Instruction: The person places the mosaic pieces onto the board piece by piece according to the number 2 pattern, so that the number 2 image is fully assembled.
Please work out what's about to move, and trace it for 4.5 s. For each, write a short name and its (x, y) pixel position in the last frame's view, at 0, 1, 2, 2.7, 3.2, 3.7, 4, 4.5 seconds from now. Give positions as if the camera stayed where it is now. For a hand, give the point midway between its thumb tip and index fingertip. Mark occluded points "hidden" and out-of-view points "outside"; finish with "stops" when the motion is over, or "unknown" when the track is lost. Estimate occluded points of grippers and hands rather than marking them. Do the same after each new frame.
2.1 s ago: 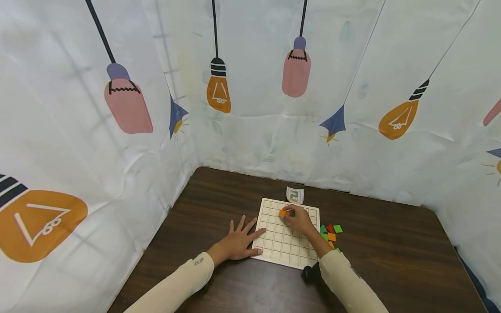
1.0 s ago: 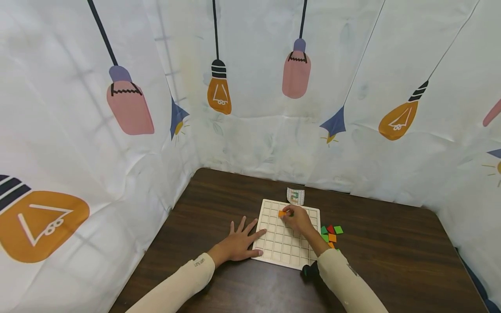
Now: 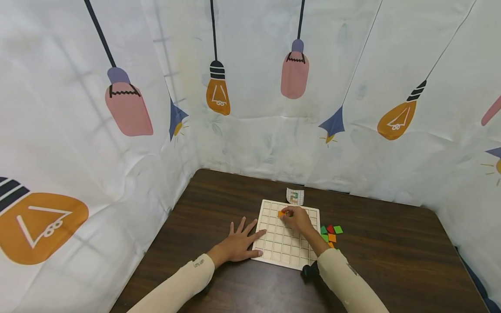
right hand: (274, 217) (286, 221) (331, 230) (333, 231) stops

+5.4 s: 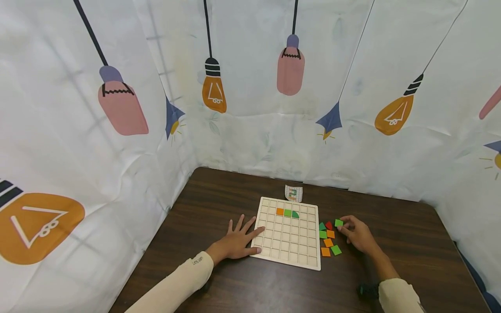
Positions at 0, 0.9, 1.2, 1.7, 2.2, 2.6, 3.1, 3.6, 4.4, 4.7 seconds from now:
light green square tile: (339, 223) (330, 223) (326, 223) (322, 225) (319, 226) (312, 226) (306, 228) (302, 226) (295, 221) (295, 220)
right hand: (334, 226) (325, 226) (322, 227) (317, 228) (314, 229) (308, 231) (301, 231) (296, 229) (289, 225) (289, 224)

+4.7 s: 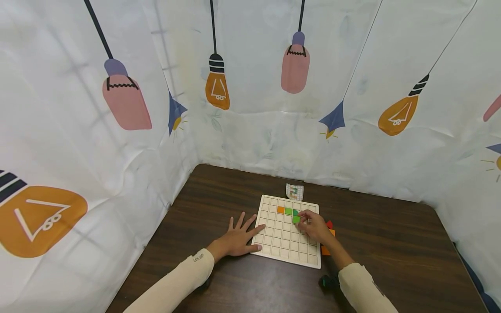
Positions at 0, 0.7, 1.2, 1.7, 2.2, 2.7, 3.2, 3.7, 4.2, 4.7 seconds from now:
right hand: (290, 223) (289, 223) (290, 223) (290, 222) (290, 222) (290, 223) (293, 219) (310, 214) (318, 223) (318, 227)

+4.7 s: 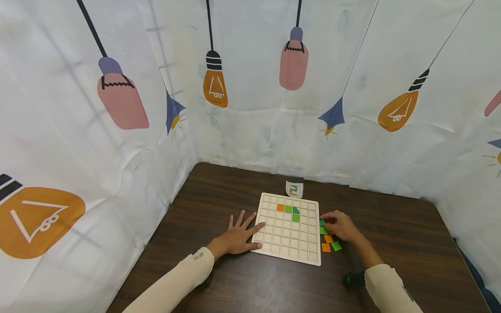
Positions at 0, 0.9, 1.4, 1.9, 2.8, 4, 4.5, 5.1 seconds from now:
right hand: (317, 224) (316, 223) (316, 222) (316, 223) (316, 222) (315, 219) (315, 214) (312, 216)

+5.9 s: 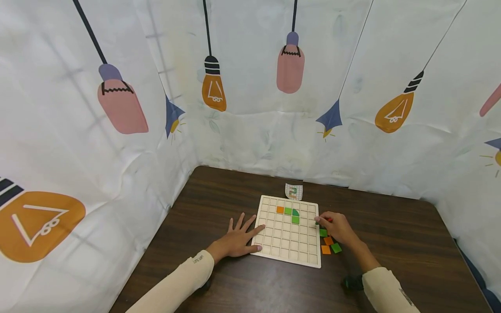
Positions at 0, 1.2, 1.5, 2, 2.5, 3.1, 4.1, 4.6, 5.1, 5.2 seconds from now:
dark green quarter-circle tile: (317, 219) (316, 220) (315, 223) (309, 224) (305, 226) (300, 227) (296, 227) stops
right hand: (310, 224) (307, 225) (306, 227) (302, 228) (297, 229) (293, 230) (288, 230) stops

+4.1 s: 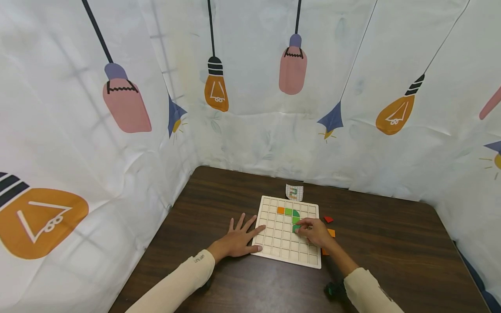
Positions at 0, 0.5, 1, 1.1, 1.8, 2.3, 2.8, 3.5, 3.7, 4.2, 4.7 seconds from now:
right hand: (289, 231) (289, 231) (288, 230) (288, 230) (293, 227) (309, 225) (323, 240) (329, 252) stops

